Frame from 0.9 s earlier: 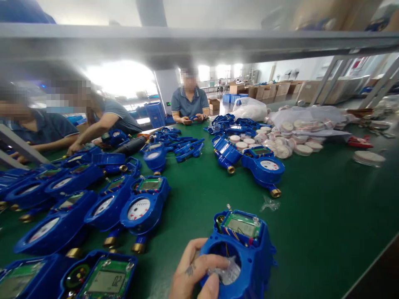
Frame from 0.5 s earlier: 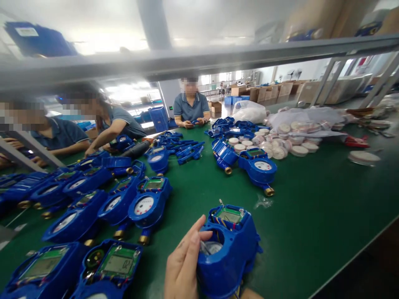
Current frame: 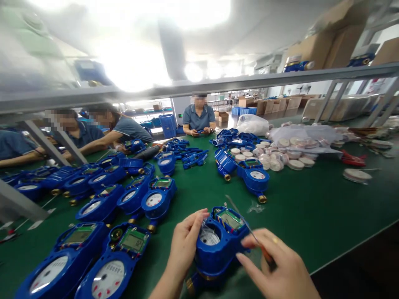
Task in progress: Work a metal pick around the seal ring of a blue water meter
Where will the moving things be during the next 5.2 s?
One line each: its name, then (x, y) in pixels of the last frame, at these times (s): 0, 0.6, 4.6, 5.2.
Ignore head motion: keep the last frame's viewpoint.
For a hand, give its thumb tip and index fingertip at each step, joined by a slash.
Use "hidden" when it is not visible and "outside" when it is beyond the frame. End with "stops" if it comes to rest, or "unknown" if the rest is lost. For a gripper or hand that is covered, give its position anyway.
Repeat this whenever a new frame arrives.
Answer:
blue water meter: (217, 245) (223, 265) (58, 214) (58, 214)
blue water meter: (254, 179) (254, 179) (254, 179) (239, 210)
metal pick with orange handle: (254, 236) (204, 227) hidden hidden
left hand: (203, 212)/(210, 215) outside/(215, 236) (274, 198)/(255, 179) unknown
right hand: (229, 243)/(230, 237) (219, 240)/(218, 243) unknown

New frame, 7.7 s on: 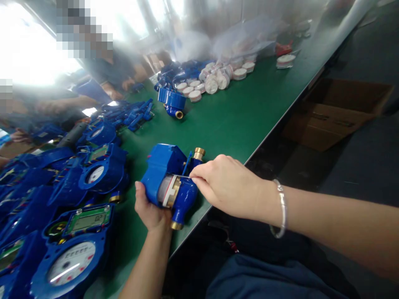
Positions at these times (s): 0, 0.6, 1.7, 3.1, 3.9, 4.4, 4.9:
blue water meter: (171, 181) (170, 182) hidden (168, 174) (174, 177) (173, 183) (173, 183)
metal pick with orange handle: (188, 178) (192, 191) (185, 206) (143, 236) (146, 200) (175, 188) (178, 199)
right hand: (196, 179)/(196, 185) (211, 197)/(211, 204) (205, 230)/(201, 230) (150, 198)/(158, 201) (164, 194)/(162, 193) (181, 195)/(188, 186) (207, 202)/(186, 198)

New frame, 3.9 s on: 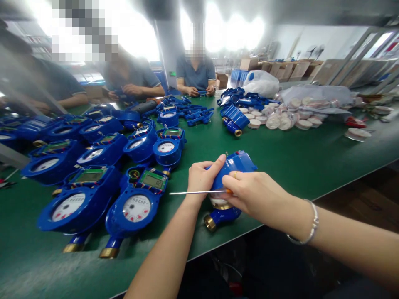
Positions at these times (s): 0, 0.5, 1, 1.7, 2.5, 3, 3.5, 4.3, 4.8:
blue water meter: (229, 184) (229, 190) (231, 190) (232, 190) (233, 189) (231, 188) (238, 190) (237, 190) (234, 190)
metal pick with orange handle: (209, 192) (267, 200) (253, 209) (242, 190) (269, 212) (245, 195) (240, 191) (249, 201) (261, 210)
left hand: (226, 155)/(215, 179) (223, 156)/(211, 180) (224, 156)/(209, 180) (224, 159)/(211, 179) (224, 162)/(209, 179) (225, 167)/(209, 180) (236, 175)/(230, 173) (232, 174)/(220, 175) (232, 187)/(215, 174)
right hand: (226, 195)/(229, 194) (290, 211)/(275, 204) (290, 228)/(266, 213) (251, 198)/(242, 187) (288, 225)/(277, 218) (253, 200)/(248, 196) (245, 196)/(241, 191) (251, 196)/(237, 194) (268, 217)/(258, 210)

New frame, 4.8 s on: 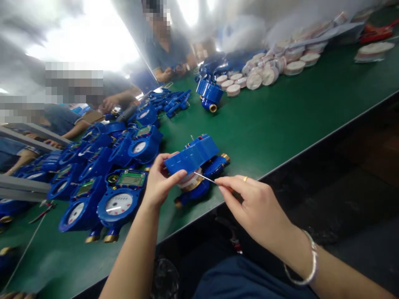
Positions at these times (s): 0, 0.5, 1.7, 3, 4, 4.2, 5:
blue water meter: (195, 169) (194, 166) (187, 172) (188, 171) (189, 168) (190, 168) (194, 168)
metal pick with orange handle: (215, 182) (221, 173) (220, 166) (209, 166) (200, 163) (198, 164) (203, 161)
left hand: (186, 168)/(176, 160) (169, 156)/(176, 155) (160, 161)/(169, 156) (164, 157)/(165, 156) unknown
right hand: (222, 187)/(213, 183) (234, 180)/(226, 177) (234, 172)/(234, 175) (210, 166)/(207, 167) (199, 163)/(197, 164) (196, 162)/(195, 163) (203, 162)/(201, 163)

